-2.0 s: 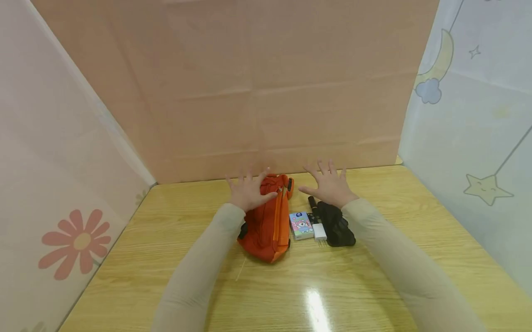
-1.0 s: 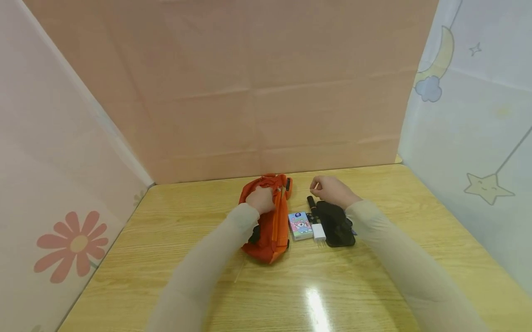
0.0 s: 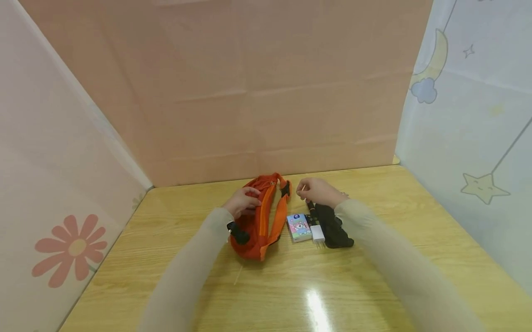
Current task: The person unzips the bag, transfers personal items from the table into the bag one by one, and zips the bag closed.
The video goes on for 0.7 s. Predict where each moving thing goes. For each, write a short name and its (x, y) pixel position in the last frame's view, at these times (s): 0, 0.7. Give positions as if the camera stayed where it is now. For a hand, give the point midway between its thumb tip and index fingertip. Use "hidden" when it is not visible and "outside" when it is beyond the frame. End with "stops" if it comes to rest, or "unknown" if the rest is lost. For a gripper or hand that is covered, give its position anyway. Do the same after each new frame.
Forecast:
right hand: (302, 195) (278, 187)

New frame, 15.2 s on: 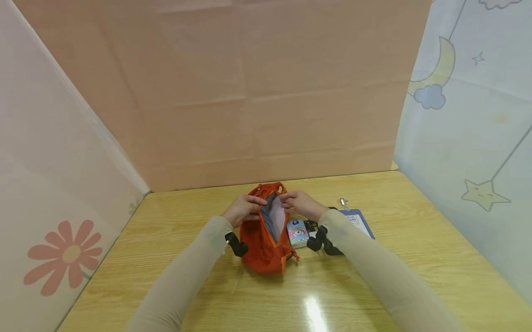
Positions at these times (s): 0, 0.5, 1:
right hand: (286, 200) (286, 200) (289, 212)

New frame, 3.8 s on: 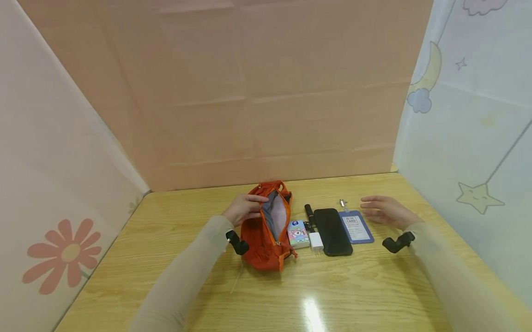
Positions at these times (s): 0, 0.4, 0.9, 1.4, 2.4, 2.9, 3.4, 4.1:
blue ID card holder: (356, 227) (356, 227) (356, 227) (356, 226) (357, 227) (361, 224) (365, 221) (340, 203)
right hand: (371, 204) (364, 211) (360, 216) (359, 219) (362, 222) (367, 218) (371, 214) (346, 195)

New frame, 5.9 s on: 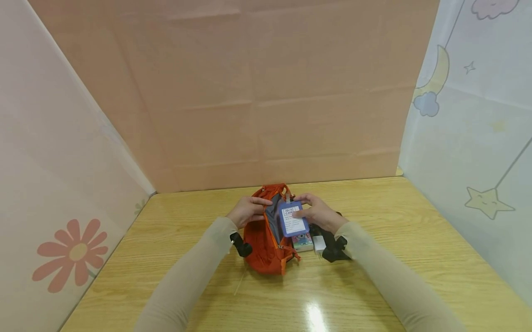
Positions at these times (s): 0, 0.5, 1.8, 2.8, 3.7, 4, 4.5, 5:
blue ID card holder: (293, 219) (289, 220) (283, 223) stops

